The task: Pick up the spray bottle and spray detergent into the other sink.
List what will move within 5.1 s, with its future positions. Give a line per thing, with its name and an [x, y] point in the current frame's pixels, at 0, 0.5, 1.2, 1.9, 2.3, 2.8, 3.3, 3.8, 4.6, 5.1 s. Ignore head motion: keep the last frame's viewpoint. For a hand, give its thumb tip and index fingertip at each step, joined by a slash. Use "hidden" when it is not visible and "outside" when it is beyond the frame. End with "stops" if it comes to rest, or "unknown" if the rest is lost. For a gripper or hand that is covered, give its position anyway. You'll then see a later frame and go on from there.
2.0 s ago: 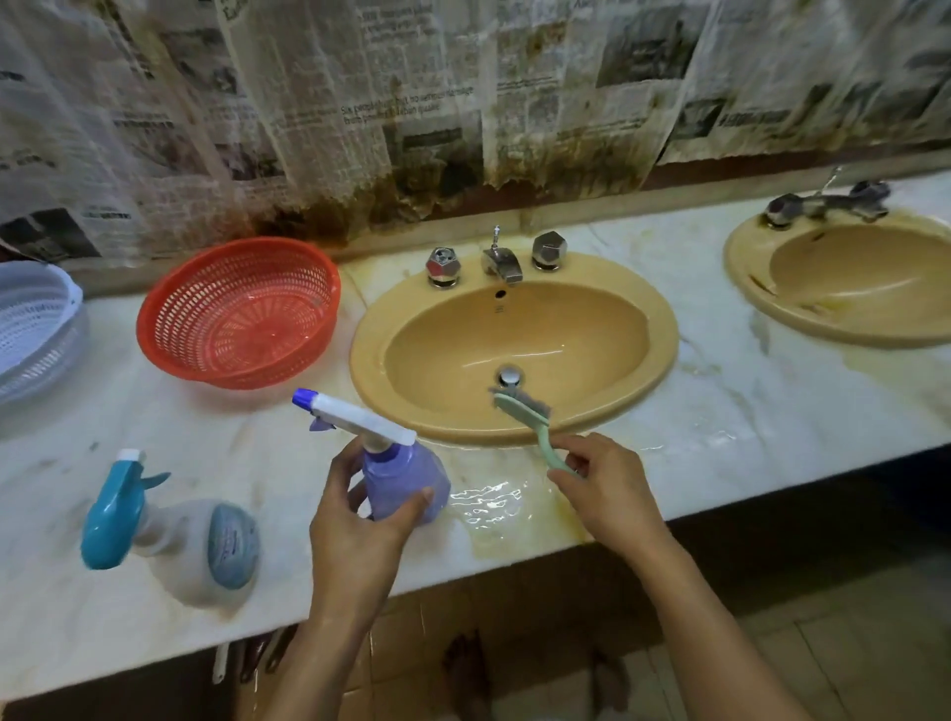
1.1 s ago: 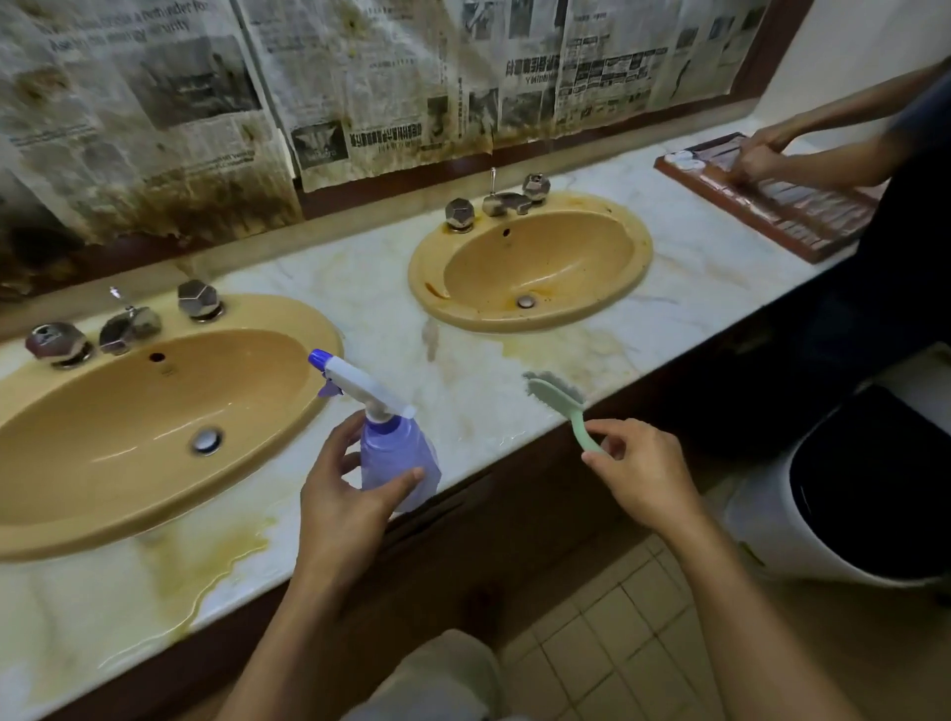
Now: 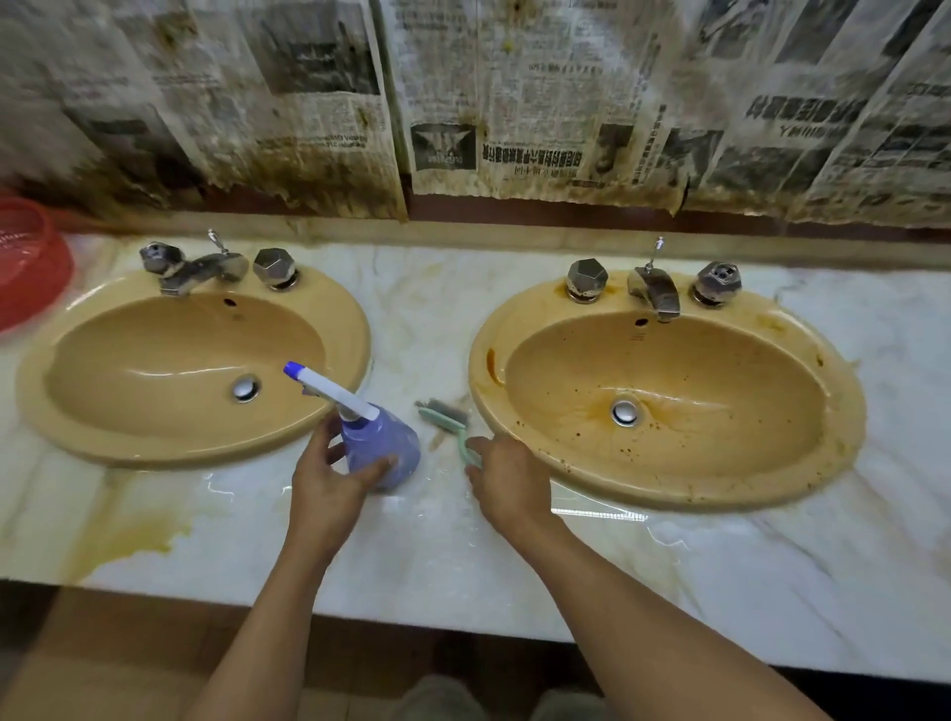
purple spray bottle: [376, 439] [379, 440] [451, 459] [777, 594] [788, 607] [771, 595] [741, 600] [659, 579] [591, 582] [629, 580]
left hand: [392, 457]/[353, 407] [393, 472]/[357, 420] [473, 533]/[434, 455] [817, 691]/[795, 579] [837, 702]/[790, 580] [791, 682]/[777, 595] [771, 694]/[743, 595] [679, 668]/[670, 583] [605, 654]/[602, 585] [632, 660]/[640, 598]
right hand: [473, 462]/[474, 452] [445, 455]/[442, 408] [428, 433]/[457, 400] [766, 495]/[751, 501] [779, 507]/[789, 526] [754, 495]/[744, 472] [729, 470]/[746, 453] [643, 464]/[647, 441] [572, 462]/[584, 461] [633, 461]/[630, 458]

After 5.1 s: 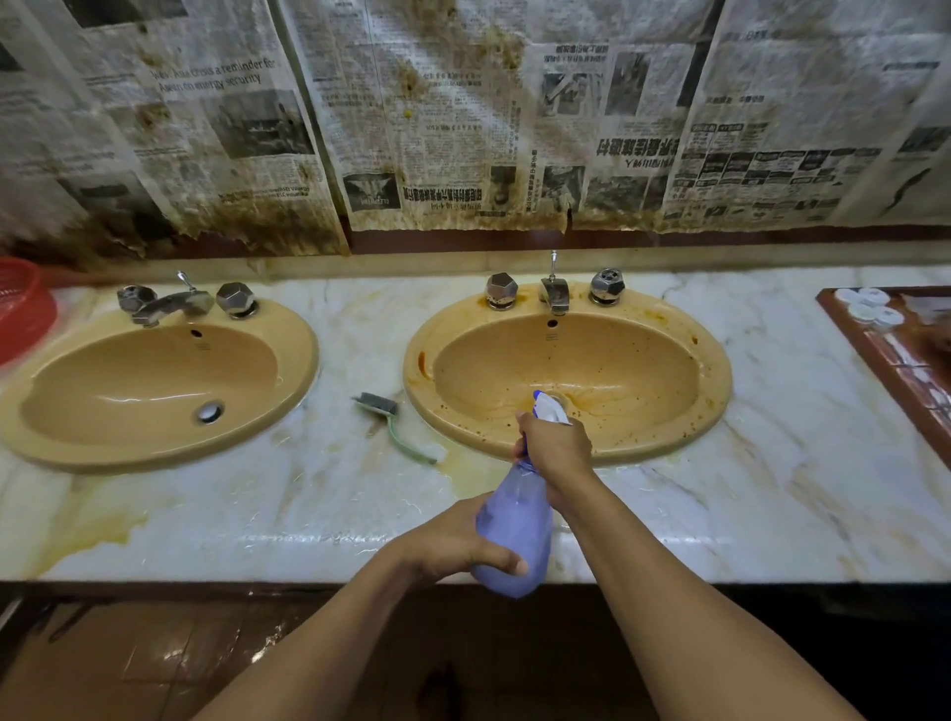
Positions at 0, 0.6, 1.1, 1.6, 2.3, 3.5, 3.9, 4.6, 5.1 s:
purple spray bottle: [520, 508] [608, 493] [597, 479] [611, 486] [621, 493] [701, 486] [706, 484] [702, 472] [702, 468]
left hand: [519, 567]/[527, 518] [633, 561]/[598, 470] [613, 538]/[590, 461] [624, 545]/[608, 462] [623, 545]/[631, 459] [748, 544]/[692, 448] [771, 540]/[691, 446] [753, 524]/[699, 444] [745, 516]/[699, 443]
right hand: [521, 414]/[522, 414] [615, 408]/[624, 408] [605, 395]/[615, 400] [630, 399]/[642, 409] [642, 405]/[667, 410] [676, 395]/[678, 408] [667, 396]/[679, 410] [673, 389]/[672, 377] [676, 383]/[679, 388]

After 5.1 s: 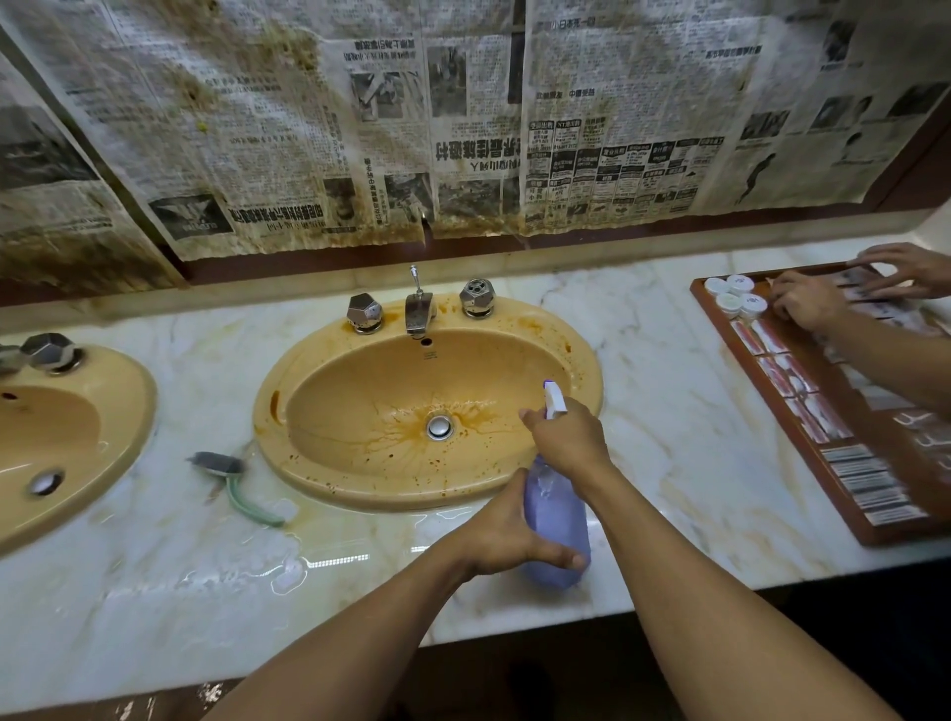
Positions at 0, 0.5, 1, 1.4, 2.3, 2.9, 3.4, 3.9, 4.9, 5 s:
purple spray bottle: [553, 501] [547, 494] [546, 491] [584, 476] [518, 472] [504, 500] [491, 509] [517, 519] [573, 517] [575, 519]
left hand: [585, 557]/[552, 472] [579, 549]/[541, 460] [580, 550]/[544, 464] [393, 511]/[397, 485] [296, 514]/[232, 509] stops
right hand: [527, 409]/[535, 412] [513, 402]/[527, 417] [521, 397]/[524, 401] [501, 405]/[506, 409] [426, 433]/[448, 438] [407, 455]/[440, 456] [401, 452]/[436, 458] [421, 463]/[453, 474] [509, 430]/[515, 443] [516, 430]/[514, 435]

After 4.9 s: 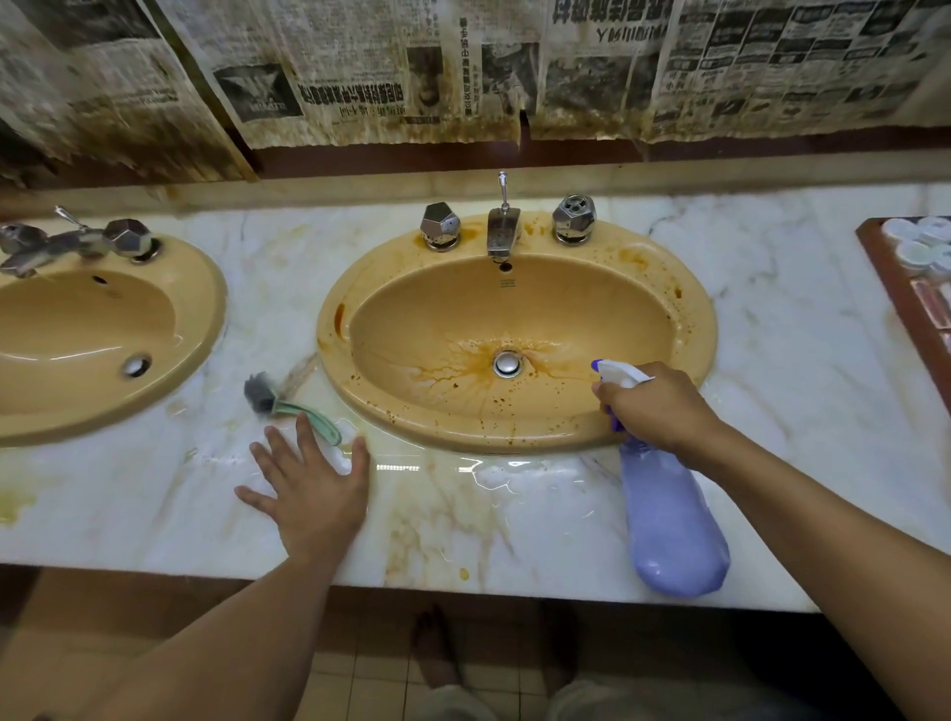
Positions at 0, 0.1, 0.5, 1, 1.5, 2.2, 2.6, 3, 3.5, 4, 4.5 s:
purple spray bottle: [664, 498] [668, 501] [685, 503] [690, 521] [672, 509] [592, 490] [566, 549] [549, 510] [574, 497] [608, 502] [593, 525]
left hand: [355, 441]/[298, 425] [354, 441]/[298, 425] [353, 441]/[298, 431] [365, 424]/[304, 436] [365, 425]/[302, 433] [362, 420]/[299, 430] [367, 421]/[305, 431] [413, 438]/[368, 402] [609, 515]/[574, 463] [649, 548]/[610, 454] [605, 568]/[611, 496]
right hand: [599, 385]/[604, 400] [608, 385]/[605, 392] [646, 383]/[634, 369] [650, 400]/[647, 415] [577, 408]/[593, 431] [508, 390]/[538, 412] [540, 409]/[551, 453] [531, 387]/[524, 396] [573, 371]/[561, 383] [583, 367]/[583, 386] [603, 394]/[599, 396]

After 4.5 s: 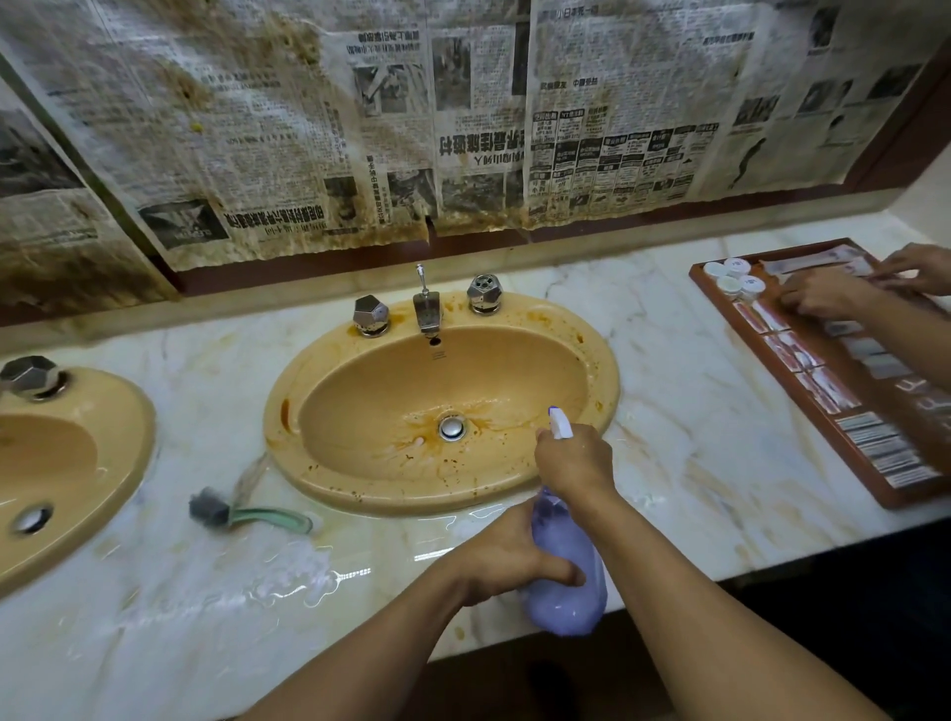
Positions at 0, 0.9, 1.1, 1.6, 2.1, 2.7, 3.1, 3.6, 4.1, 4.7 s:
purple spray bottle: [563, 544] [557, 543] [557, 556] [558, 555] [564, 537] [578, 530] [576, 518] [555, 507] [549, 506] [557, 504]
left hand: [582, 575]/[572, 514] [577, 580]/[571, 520] [579, 596]/[570, 536] [578, 591]/[575, 531] [583, 572]/[574, 502] [594, 564]/[592, 498] [594, 552]/[582, 460] [575, 535]/[557, 472] [575, 537]/[552, 475] [593, 528]/[553, 462]
right hand: [544, 428]/[541, 432] [557, 434]/[562, 413] [559, 452]/[560, 426] [536, 445]/[550, 470] [552, 427]/[556, 442] [589, 432]/[579, 417] [576, 417]/[568, 408] [535, 404]/[533, 424] [504, 408]/[515, 423] [504, 415]/[508, 429]

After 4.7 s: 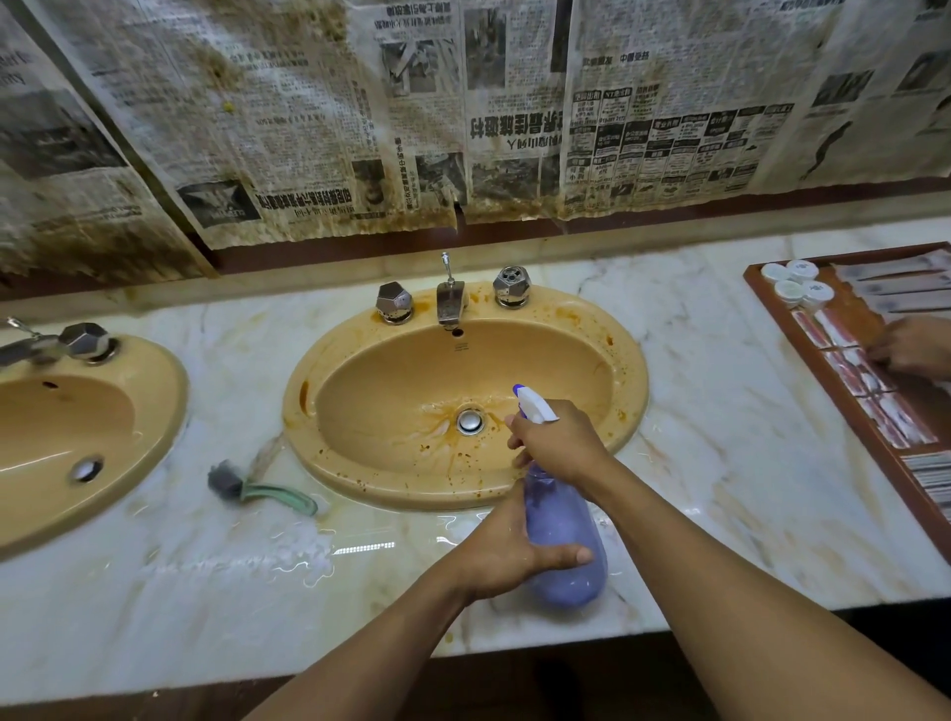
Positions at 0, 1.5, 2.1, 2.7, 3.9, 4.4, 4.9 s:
purple spray bottle: [559, 519] [643, 446] [688, 420] [703, 417] [449, 462] [430, 451] [416, 460]
left hand: [593, 551]/[560, 474] [356, 506]/[311, 480] [355, 507]/[313, 482] [356, 507]/[313, 482] [472, 508]/[445, 445] [451, 501]/[428, 437] [433, 510]/[414, 443]
right hand: [513, 419]/[516, 434] [532, 433]/[560, 436] [569, 426]/[602, 429] [594, 382]/[617, 393] [442, 353]/[444, 382] [412, 344]/[417, 370] [418, 358]/[414, 380]

